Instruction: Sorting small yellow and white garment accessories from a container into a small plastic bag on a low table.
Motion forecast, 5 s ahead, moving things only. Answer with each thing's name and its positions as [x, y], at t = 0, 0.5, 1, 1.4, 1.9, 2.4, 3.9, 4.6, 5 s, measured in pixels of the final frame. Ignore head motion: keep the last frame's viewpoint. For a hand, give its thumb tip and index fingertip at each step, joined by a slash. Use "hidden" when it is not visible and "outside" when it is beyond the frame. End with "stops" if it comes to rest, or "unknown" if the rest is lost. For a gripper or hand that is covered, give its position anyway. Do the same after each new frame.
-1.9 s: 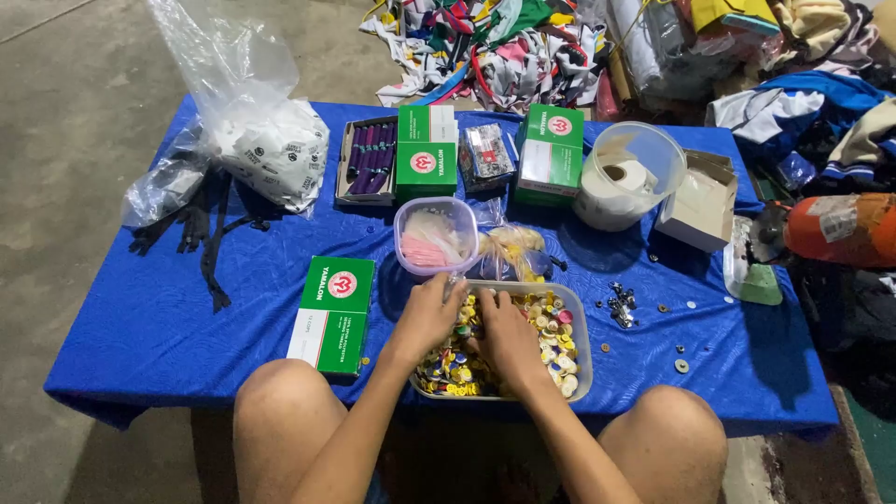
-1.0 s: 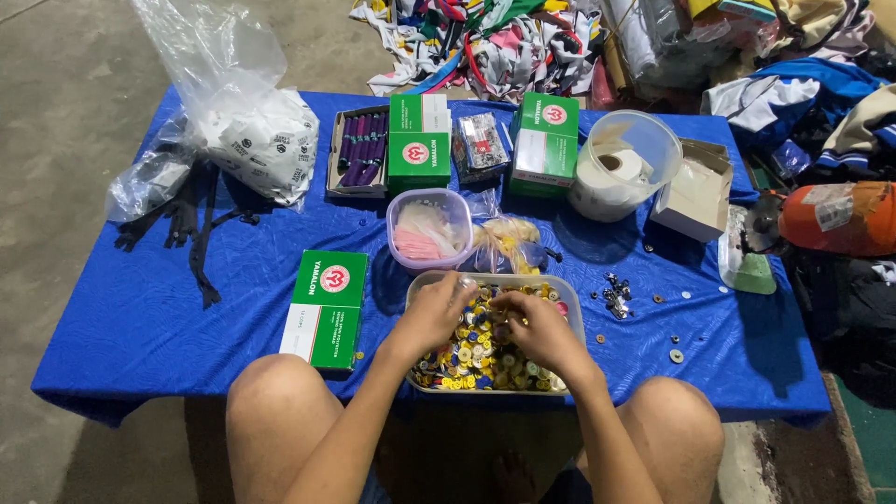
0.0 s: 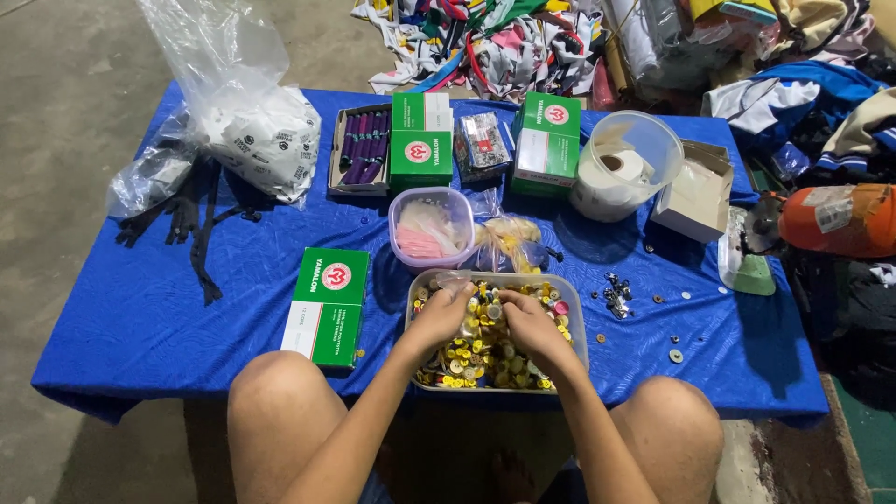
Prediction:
small clear plastic bag: [451, 286] [451, 282] [453, 294] [462, 305] [458, 303] [447, 290] [456, 305] stops
left hand: [474, 282]/[471, 307] [477, 284]/[461, 296] [457, 318]/[450, 327] [481, 283]/[472, 308] [479, 273]/[470, 298] [469, 299]/[465, 318] [469, 292]/[467, 305] [471, 291]/[464, 301] [471, 287]/[460, 296]
right hand: [506, 318]/[488, 302] [497, 317]/[482, 304] [506, 331]/[508, 336] [511, 314]/[493, 309] [502, 304]/[484, 289] [511, 312]/[514, 305] [491, 320]/[485, 304] [494, 313]/[487, 302] [496, 312]/[493, 301]

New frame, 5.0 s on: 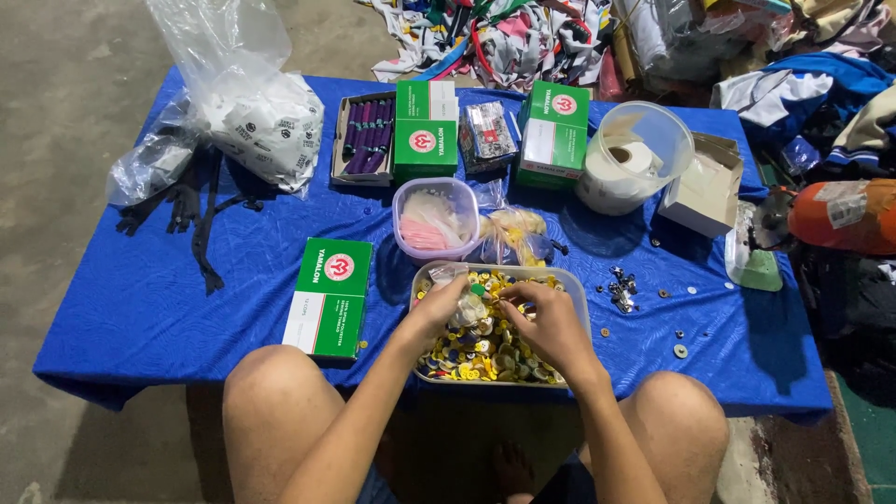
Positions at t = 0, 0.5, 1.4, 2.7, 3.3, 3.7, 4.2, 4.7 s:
left hand: [475, 281]/[463, 289] [475, 278]/[460, 286] [470, 282]/[463, 289] [472, 278]/[467, 285] [469, 280]/[473, 290] [472, 282]/[472, 292] [480, 296]/[479, 304] [486, 289]/[481, 293]

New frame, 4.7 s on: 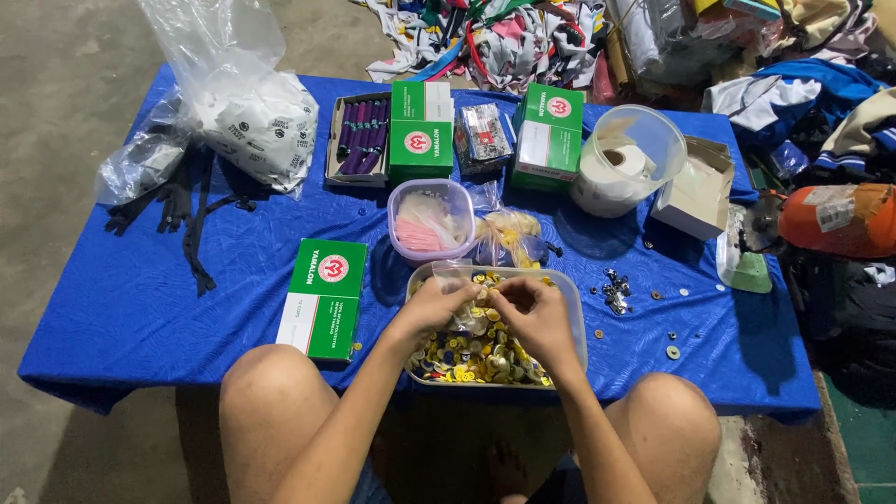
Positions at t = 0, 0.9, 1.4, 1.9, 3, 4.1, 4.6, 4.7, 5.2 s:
left hand: [482, 291]/[477, 295] [469, 288]/[482, 285] [458, 293]/[459, 294] [467, 283]/[474, 281] [472, 306]/[468, 302] [467, 300]/[453, 285] [471, 301]/[457, 286] [474, 301]/[462, 286] [474, 328]/[450, 321]
right hand: [486, 296]/[491, 290] [496, 305]/[492, 304] [474, 331]/[470, 324] [492, 308]/[498, 319] [481, 318]/[477, 307] [465, 330]/[487, 324] [465, 331]/[490, 332] [463, 336]/[488, 343] [494, 327]/[504, 319]

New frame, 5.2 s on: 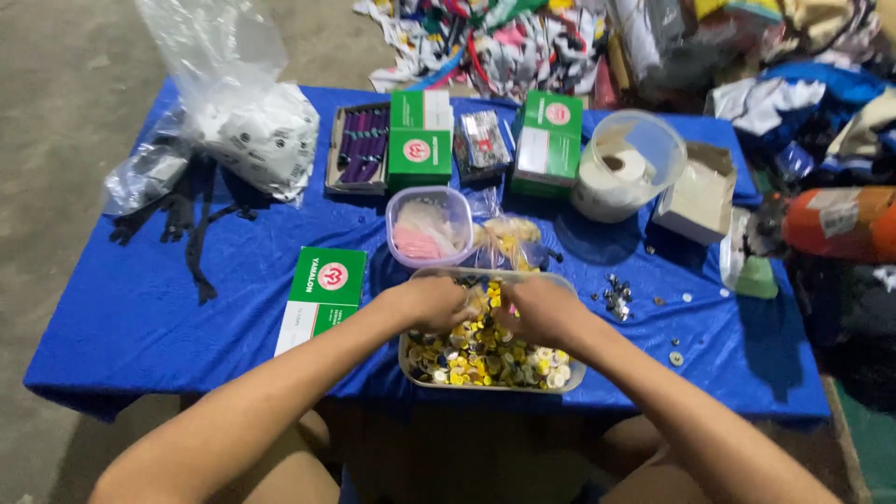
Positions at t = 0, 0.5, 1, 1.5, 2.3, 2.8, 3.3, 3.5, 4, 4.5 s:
small clear plastic bag: [472, 298] [478, 269] [475, 270] [469, 262] [465, 252] [466, 246] [468, 258] [476, 265] [487, 300] [467, 288]
small yellow button: hidden hidden hidden [488, 285] [489, 268] [515, 255] hidden hidden hidden hidden
left hand: [478, 318]/[457, 313] [484, 281]/[476, 284] [483, 287]/[481, 283] [493, 293]/[486, 287] [491, 277]/[488, 271] [490, 260]/[488, 257] [486, 274]/[484, 263] [488, 284]/[486, 274] [486, 315]/[485, 304] [479, 300]/[476, 294]
right hand: [497, 316]/[506, 310] [503, 293]/[505, 280] [499, 286]/[498, 286] [494, 289]/[490, 288] [494, 271]/[488, 268] [520, 256]/[508, 255] [513, 256]/[500, 262] [512, 255]/[502, 259] [501, 314]/[490, 296] [492, 297]/[488, 293]

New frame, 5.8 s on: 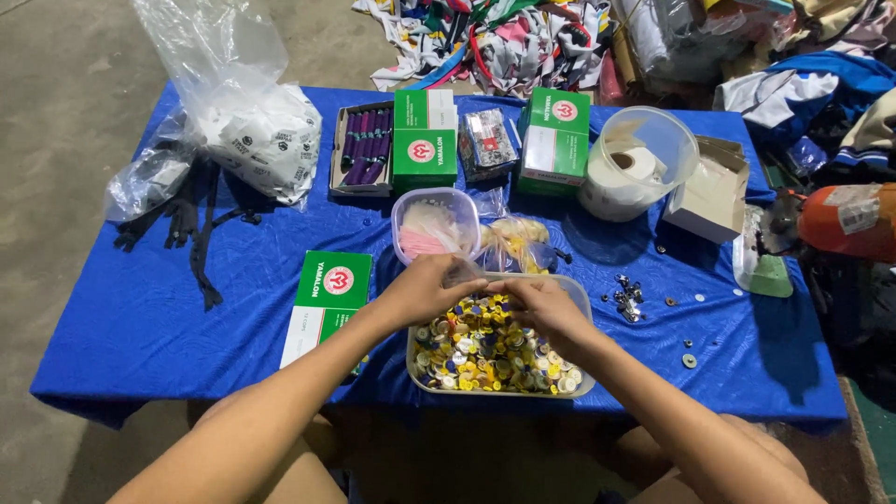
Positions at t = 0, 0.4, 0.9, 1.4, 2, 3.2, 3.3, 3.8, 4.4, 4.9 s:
small clear plastic bag: [463, 273] [471, 301] [467, 287] [465, 274] [460, 270] [481, 333] [478, 325] [485, 323] [472, 285] [465, 287]
small yellow button: hidden hidden hidden hidden hidden hidden hidden hidden [497, 293] [531, 284]
left hand: [487, 284]/[475, 281] [476, 325]/[475, 299] [480, 306]/[479, 290] [492, 296]/[485, 282] [478, 289]/[477, 273] [476, 354]/[478, 332] [467, 342]/[467, 323] [485, 354]/[491, 322] [497, 312]/[495, 301] [474, 307]/[478, 300]
right hand: [501, 280]/[487, 291] [497, 322]/[486, 311] [483, 305]/[479, 303] [495, 285]/[485, 282] [512, 281]/[506, 285] [508, 341]/[501, 339] [505, 345]/[497, 339] [500, 331]/[495, 331] [500, 293]/[494, 300] [523, 279]/[526, 291]

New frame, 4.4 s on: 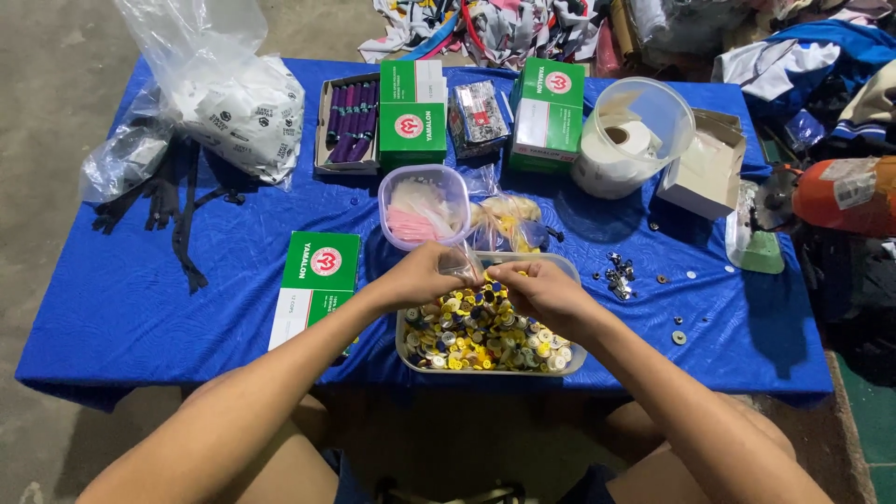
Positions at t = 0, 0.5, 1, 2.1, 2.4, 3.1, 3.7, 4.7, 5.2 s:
small clear plastic bag: [461, 266] [454, 268] [468, 286] [464, 281] [467, 269] [471, 273] [459, 297] [456, 290] [453, 269]
small yellow button: [486, 274] [521, 265] hidden hidden hidden hidden hidden hidden hidden
left hand: [486, 293]/[484, 282] [463, 289]/[467, 282] [467, 304]/[472, 285] [471, 298]/[461, 278] [475, 291]/[472, 274] [485, 300]/[478, 273] [449, 296]/[460, 290] [447, 296]/[458, 280] [473, 289]/[470, 286]
right hand: [489, 274]/[484, 281] [513, 260]/[516, 272] [506, 261]/[491, 260] [500, 317]/[502, 312] [491, 279]/[490, 281] [508, 237]/[518, 261] [493, 257]/[492, 282] [469, 306]/[465, 305] [476, 289]/[471, 284]

